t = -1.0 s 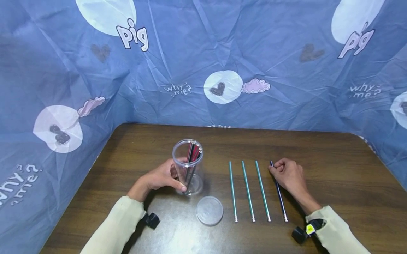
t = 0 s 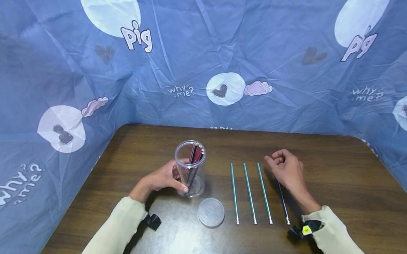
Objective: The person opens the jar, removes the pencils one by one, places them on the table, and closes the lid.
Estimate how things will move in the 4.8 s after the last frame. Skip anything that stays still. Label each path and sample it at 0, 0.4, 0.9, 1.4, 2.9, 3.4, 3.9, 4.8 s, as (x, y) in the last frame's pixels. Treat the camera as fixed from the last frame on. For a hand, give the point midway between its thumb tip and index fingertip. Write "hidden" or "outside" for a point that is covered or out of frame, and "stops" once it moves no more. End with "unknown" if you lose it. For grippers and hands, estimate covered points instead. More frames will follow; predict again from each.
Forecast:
right hand: (264, 156) (250, 156) (233, 158) (221, 159) (201, 145) (200, 143) (199, 142) (185, 149)

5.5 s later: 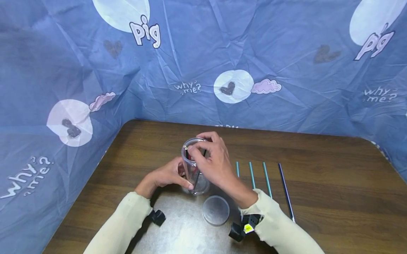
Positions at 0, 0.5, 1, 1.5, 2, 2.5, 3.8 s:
red pencil: hidden (192, 163) (195, 159) (199, 156) (203, 156) (207, 152) (215, 136)
right hand: (189, 150) (188, 148) (194, 140) (198, 134) (202, 134) (207, 130) (222, 104)

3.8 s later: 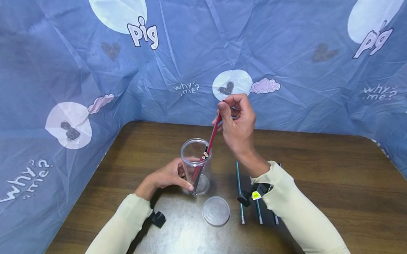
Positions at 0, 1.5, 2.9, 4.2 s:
red pencil: (213, 137) (238, 120) (256, 156) (286, 172)
right hand: (220, 105) (264, 83) (274, 123) (294, 137)

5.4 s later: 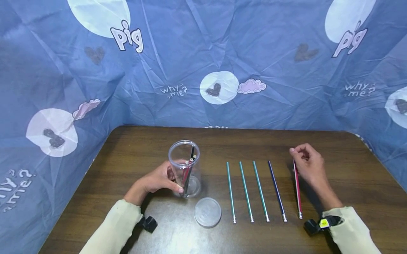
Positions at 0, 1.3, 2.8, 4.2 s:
red pencil: (297, 186) (293, 190) (291, 191) (289, 190)
right hand: (287, 150) (279, 158) (277, 160) (249, 152)

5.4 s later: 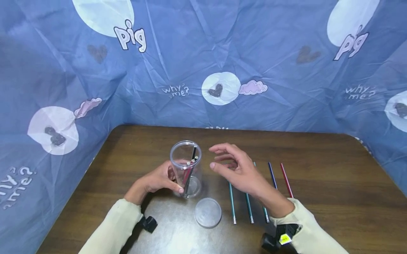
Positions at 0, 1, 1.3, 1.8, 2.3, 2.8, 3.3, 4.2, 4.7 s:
red pencil: (188, 174) (188, 174) (188, 174) (188, 174) (188, 174) (192, 170) (191, 170) (197, 157) (198, 151)
left hand: (188, 176) (189, 160) stops
right hand: (208, 156) (202, 152) (199, 153) (196, 155) (196, 158) (197, 158) (195, 157) (208, 139) (209, 129)

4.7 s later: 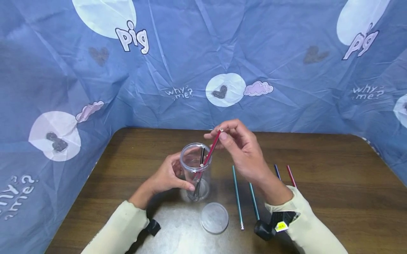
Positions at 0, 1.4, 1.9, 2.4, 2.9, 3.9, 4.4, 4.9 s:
red pencil: (207, 157) (223, 135) (250, 115) (270, 130) (292, 148) (327, 176) (324, 183) (329, 187)
right hand: (216, 133) (242, 101) (273, 84) (284, 100) (305, 121) (332, 145) (322, 151) (308, 155)

